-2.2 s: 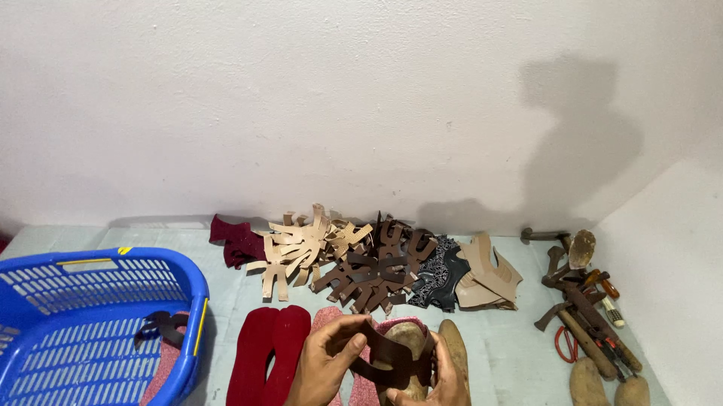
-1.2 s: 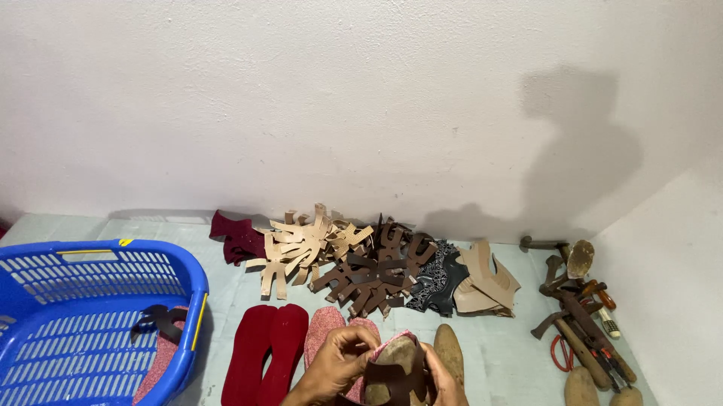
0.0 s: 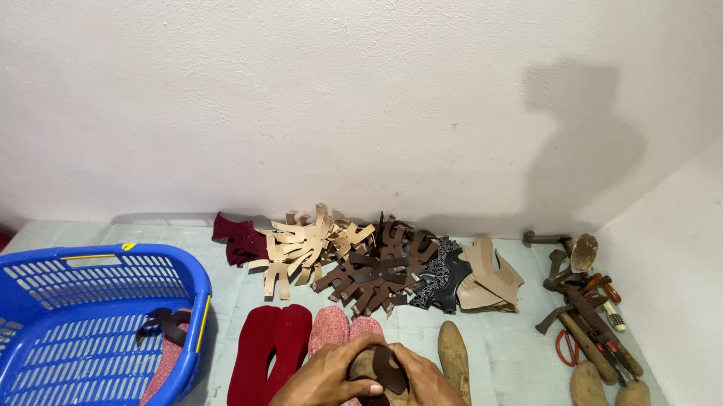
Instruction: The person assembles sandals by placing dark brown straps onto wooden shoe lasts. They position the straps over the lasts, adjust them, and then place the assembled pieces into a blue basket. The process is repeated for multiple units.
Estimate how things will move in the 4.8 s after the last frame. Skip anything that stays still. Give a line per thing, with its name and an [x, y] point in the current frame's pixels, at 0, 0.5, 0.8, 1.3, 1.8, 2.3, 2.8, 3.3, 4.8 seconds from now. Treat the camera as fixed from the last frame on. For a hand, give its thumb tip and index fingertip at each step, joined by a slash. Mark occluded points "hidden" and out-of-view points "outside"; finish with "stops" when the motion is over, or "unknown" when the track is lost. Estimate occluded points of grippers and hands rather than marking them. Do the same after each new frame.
wooden shoe last: [378, 378] [377, 380] [377, 380] [396, 356] [393, 297] [401, 307] [414, 323] [413, 322] [343, 376]
dark brown sandal strap: [387, 370] [384, 372] [384, 372] [364, 351] [364, 336] [357, 346] [364, 363] [365, 365] [298, 367]
pink speckled insole: hidden hidden hidden hidden [401, 324] [412, 332] [422, 350] [421, 353] hidden
left hand: [383, 392]/[380, 345] [381, 385]/[380, 349] [383, 383]/[380, 352] [360, 347]/[352, 331] [338, 323]/[339, 319] [340, 326]/[360, 323] [350, 342]/[365, 329] [350, 344]/[366, 336] [294, 368]/[290, 348]
right hand: [378, 385]/[382, 345] [383, 382]/[382, 347] [399, 382]/[388, 329] [402, 388]/[412, 343] [396, 351]/[397, 352] [395, 356]/[397, 353] [395, 371]/[404, 340] [396, 370]/[398, 350] [468, 379]/[460, 355]

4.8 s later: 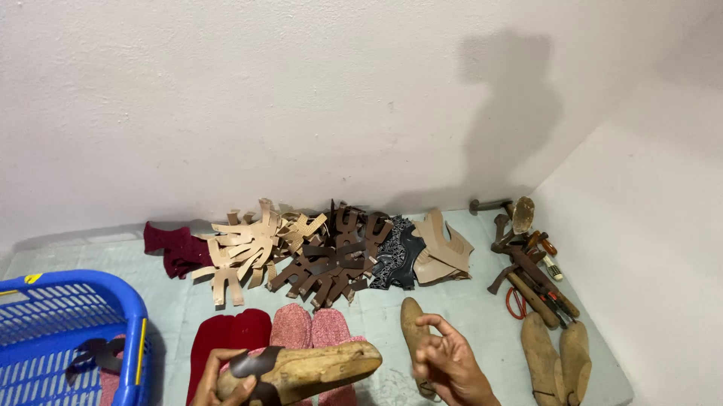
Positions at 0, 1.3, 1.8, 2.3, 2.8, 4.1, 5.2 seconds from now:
wooden shoe last: [307, 371] [412, 381] [401, 355] [390, 332] stops
dark brown sandal strap: [258, 372] [280, 379] [313, 385] [347, 371] [368, 373] [396, 363] outside
pink speckled insole: hidden [314, 388] [350, 399] [381, 384] [398, 390] [398, 370] outside
left hand: [253, 374]/[246, 354] [277, 375]/[275, 358] [311, 384]/[306, 363] [344, 371]/[336, 352] [372, 371]/[362, 348] [376, 362]/[368, 350] outside
right hand: [425, 349]/[416, 328] outside/[434, 391] unknown

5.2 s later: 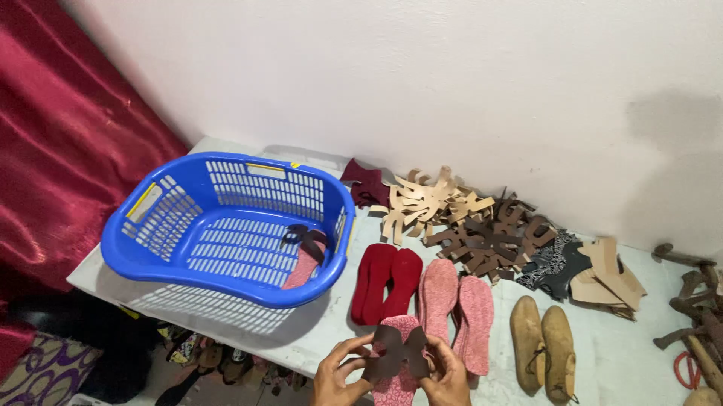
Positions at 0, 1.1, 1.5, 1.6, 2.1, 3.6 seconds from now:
dark brown sandal strap: [398, 353] [273, 263] [282, 210] [280, 200] [285, 204] [289, 220]
pink speckled insole: [396, 372] [266, 290] [276, 241] [273, 229] [275, 228] [282, 240]
left hand: [372, 384]/[371, 338] [235, 282]/[245, 249] [264, 229]/[260, 198] [263, 218]/[261, 189] [272, 220]/[273, 196] [280, 238]/[272, 217]
right hand: [412, 371]/[416, 336] [284, 278]/[292, 253] [290, 220]/[297, 203] [288, 211]/[296, 197] [285, 207]/[301, 205] [303, 222]/[314, 215]

